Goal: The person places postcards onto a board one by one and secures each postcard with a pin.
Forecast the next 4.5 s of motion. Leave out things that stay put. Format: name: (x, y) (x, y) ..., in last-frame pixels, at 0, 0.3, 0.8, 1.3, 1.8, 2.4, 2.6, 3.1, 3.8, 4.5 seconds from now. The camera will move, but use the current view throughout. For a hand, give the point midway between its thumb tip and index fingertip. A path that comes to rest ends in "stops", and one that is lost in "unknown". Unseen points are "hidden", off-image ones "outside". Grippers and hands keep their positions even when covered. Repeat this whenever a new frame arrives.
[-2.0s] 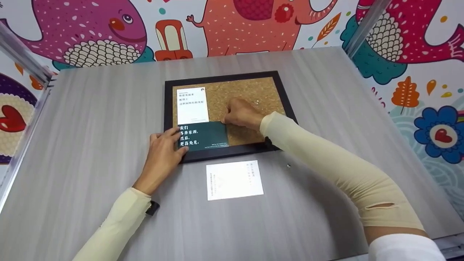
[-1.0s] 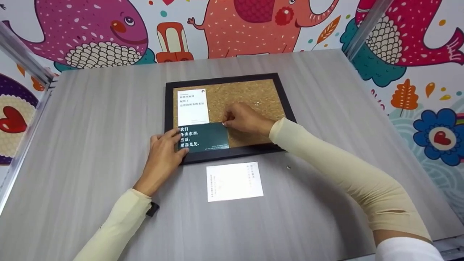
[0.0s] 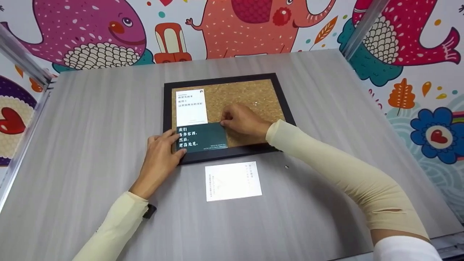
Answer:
pale pink postcard with gold characters: (233, 181) (233, 181) (233, 181) (233, 181) (233, 181) (233, 181) (233, 181) (235, 187) (229, 186) (214, 179)
left hand: (181, 146) (182, 148) (191, 157) (202, 170) (210, 181) (213, 185) (214, 185) (208, 183) (206, 183) (190, 172)

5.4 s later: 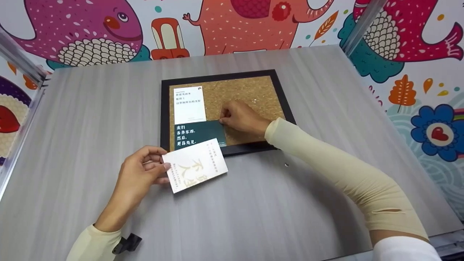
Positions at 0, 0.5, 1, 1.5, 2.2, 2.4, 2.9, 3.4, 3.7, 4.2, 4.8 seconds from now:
pale pink postcard with gold characters: (195, 165) (186, 153) (181, 145) (180, 136) (186, 126) (187, 122) (191, 116) (197, 109) (200, 105) (208, 102) (217, 97)
left hand: (168, 163) (158, 154) (153, 148) (154, 141) (162, 129) (164, 126) (168, 120) (176, 112) (180, 109) (188, 104) (197, 98)

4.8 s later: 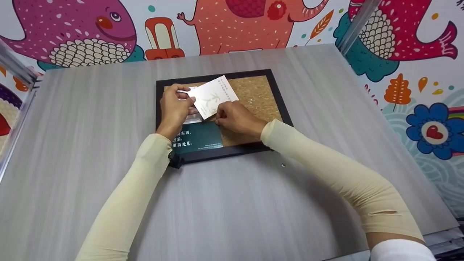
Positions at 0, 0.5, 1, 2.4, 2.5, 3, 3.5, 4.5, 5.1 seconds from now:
pale pink postcard with gold characters: (212, 97) (217, 95) (220, 94) stops
left hand: (193, 99) (197, 95) (199, 94) (199, 89) (199, 89) (201, 94) (203, 104) (205, 112) (204, 111)
right hand: (216, 125) (216, 125) (215, 125) (215, 125) (215, 125) (215, 125) (215, 125) (218, 126) (237, 137)

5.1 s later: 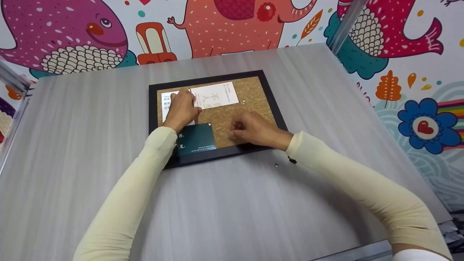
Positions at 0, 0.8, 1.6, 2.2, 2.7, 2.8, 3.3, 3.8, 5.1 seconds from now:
small metal pushpin: (276, 165) (276, 165) (276, 165) (276, 165) (274, 166) (273, 166) (271, 166) (264, 163) hidden
right hand: (230, 138) (250, 152) (269, 164) (277, 169) (279, 165) (277, 166) (271, 166) (264, 166) (261, 162)

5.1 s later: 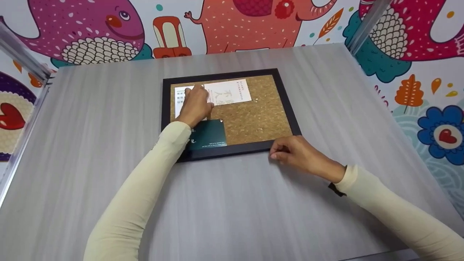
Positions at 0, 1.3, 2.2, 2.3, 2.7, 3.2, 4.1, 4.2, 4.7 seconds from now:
right hand: (271, 161) (269, 151) (262, 139) (261, 137) (259, 127) (256, 116) (251, 103) (251, 101) (247, 96)

